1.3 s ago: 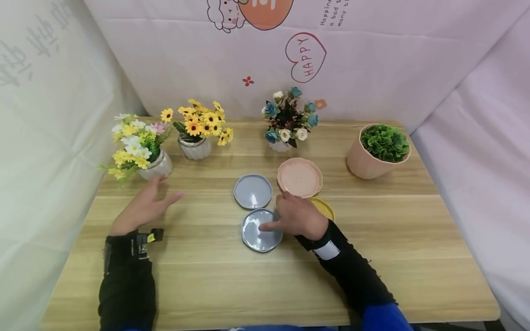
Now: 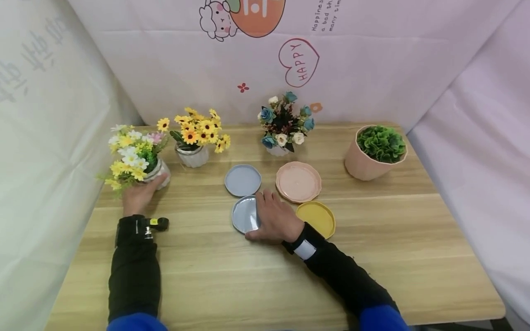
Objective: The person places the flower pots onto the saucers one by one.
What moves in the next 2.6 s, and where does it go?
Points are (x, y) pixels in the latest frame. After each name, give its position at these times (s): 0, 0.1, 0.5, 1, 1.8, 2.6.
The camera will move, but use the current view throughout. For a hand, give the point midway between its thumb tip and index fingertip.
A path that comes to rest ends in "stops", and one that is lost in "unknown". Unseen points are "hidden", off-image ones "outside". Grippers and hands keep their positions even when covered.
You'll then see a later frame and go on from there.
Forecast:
pot of white, yellow and pink flowers: (141, 162) (142, 162) (142, 164) (145, 169) hidden (193, 183)

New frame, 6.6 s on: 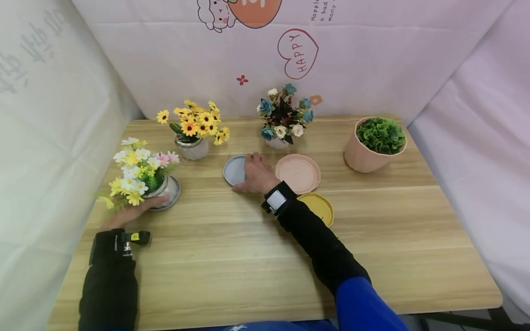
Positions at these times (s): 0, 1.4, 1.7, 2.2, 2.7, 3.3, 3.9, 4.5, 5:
pot of white, yellow and pink flowers: (143, 177) (136, 155) stops
pot of yellow sunflowers: (194, 131) (194, 131) (194, 131) (194, 131) (194, 132) (194, 133) (197, 138) (201, 145) (208, 151)
gray saucer: (163, 194) (150, 172) stops
gray saucer: (240, 171) (240, 171) (240, 173) (241, 185) (242, 198) (245, 209) stops
left hand: (157, 179) (174, 186) (188, 155) (194, 137) (198, 136) (198, 137) (200, 142) (203, 148) (210, 155)
right hand: (245, 172) (245, 173) (246, 174) (246, 187) (247, 201) (250, 211) stops

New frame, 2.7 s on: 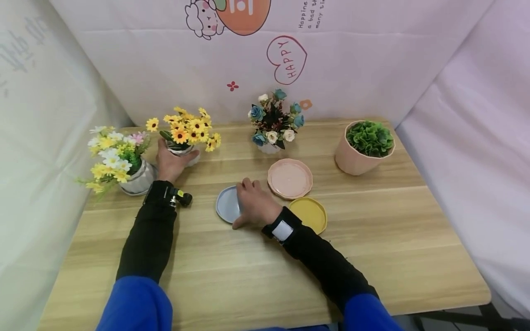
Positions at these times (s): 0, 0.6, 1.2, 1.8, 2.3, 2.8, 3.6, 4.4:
pot of yellow sunflowers: (185, 138) (185, 139) (188, 144) (192, 151) (199, 157) (212, 167) (220, 177) (233, 185)
gray saucer: (235, 204) (238, 215) stops
left hand: (189, 142) (189, 143) (191, 148) (195, 154) (201, 161) (214, 169) (222, 175) (237, 183)

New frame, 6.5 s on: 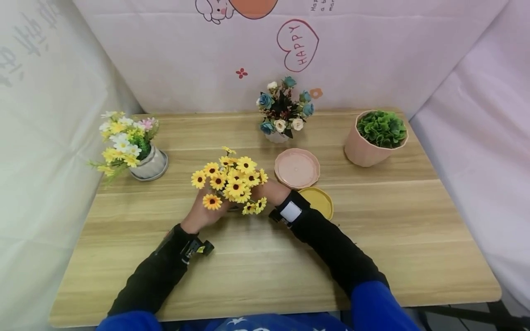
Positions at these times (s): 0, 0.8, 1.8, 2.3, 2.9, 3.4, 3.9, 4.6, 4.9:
pot of yellow sunflowers: (232, 184) (204, 164) (192, 142) stops
gray saucer: (235, 202) (210, 182) (197, 159) (194, 157) stops
left hand: (237, 188) (217, 170) unknown

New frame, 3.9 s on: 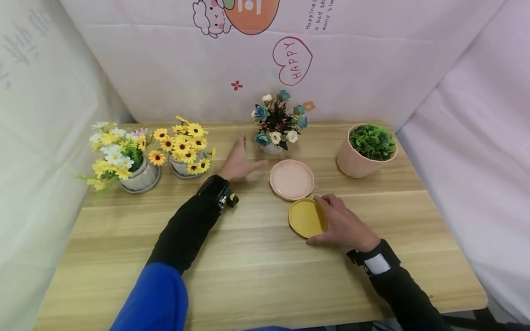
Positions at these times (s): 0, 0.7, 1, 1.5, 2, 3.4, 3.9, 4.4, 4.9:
pot of blue and white roses: (278, 123) (276, 125) (276, 125) (275, 126) (271, 129) hidden hidden hidden (238, 168)
yellow saucer: (308, 219) (310, 216) (310, 217) (309, 217) (308, 218) (281, 223) (274, 215) (270, 209) (272, 209)
right hand: (315, 219) (312, 220) (312, 221) (312, 221) (311, 220) (282, 224) (277, 215) (272, 212) (272, 211)

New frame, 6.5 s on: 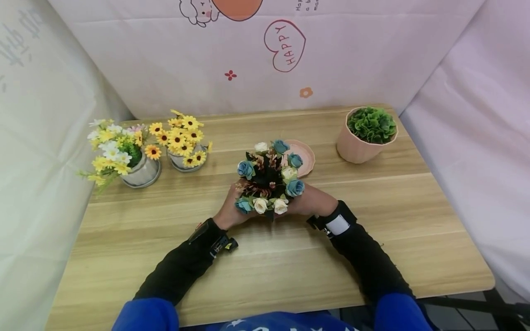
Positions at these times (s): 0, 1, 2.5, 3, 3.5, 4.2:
pot of blue and white roses: (269, 181) (266, 180) (246, 157) (241, 144) (237, 133) (232, 122)
left hand: (270, 195) (264, 194) (242, 176) (236, 169) (231, 164) (228, 149)

